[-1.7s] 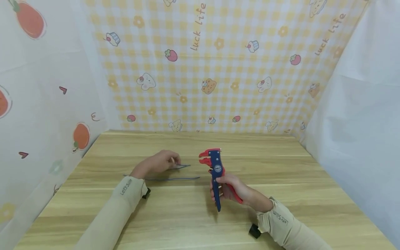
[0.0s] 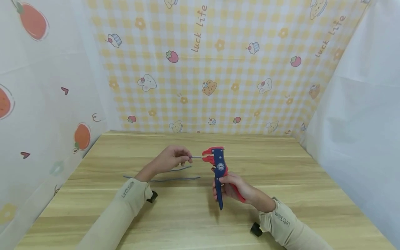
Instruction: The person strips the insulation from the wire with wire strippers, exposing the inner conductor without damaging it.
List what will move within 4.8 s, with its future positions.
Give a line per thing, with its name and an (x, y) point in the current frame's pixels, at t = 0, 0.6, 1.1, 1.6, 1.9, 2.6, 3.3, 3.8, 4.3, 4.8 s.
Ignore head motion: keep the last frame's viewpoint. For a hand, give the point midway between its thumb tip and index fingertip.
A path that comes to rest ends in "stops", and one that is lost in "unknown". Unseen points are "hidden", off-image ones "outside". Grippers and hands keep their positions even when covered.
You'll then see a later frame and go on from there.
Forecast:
red and blue wire stripper: (220, 172) (220, 172) (221, 172) (222, 172) (222, 174) (226, 170) (229, 171) (224, 173) (223, 175) (219, 178)
thin blue wire: (170, 164) (173, 165) (173, 165) (173, 166) (174, 166) (173, 165) (169, 166) (167, 167) (166, 173) (163, 179)
left hand: (187, 159) (190, 160) (191, 161) (192, 161) (193, 162) (192, 160) (189, 161) (187, 163) (185, 171) (184, 176)

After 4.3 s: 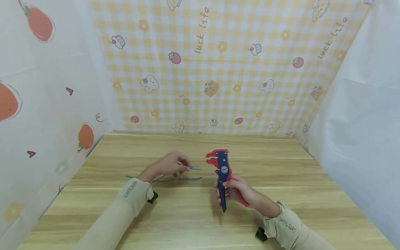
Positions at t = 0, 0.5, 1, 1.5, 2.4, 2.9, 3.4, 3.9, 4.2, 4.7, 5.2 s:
thin blue wire: (168, 173) (165, 179) (168, 182) stops
left hand: (187, 171) (186, 176) (186, 179) (183, 170) (177, 172) (177, 169) (179, 167) (184, 165) (188, 163) (192, 164) (194, 166)
right hand: (216, 186) (214, 185) (215, 173) (219, 169) (218, 171) (218, 172) (217, 172) (217, 176) (218, 178) stops

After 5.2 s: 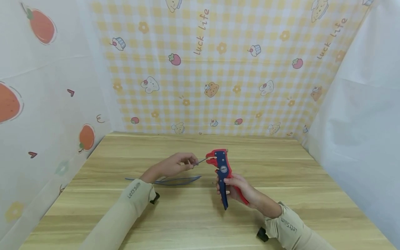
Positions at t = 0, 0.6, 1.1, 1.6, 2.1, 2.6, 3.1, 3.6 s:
left hand: (194, 167) (193, 167) (193, 168) (194, 168) (194, 165) (189, 167) (187, 169) (187, 173)
right hand: (218, 181) (217, 183) (216, 185) (217, 190) (219, 185) stops

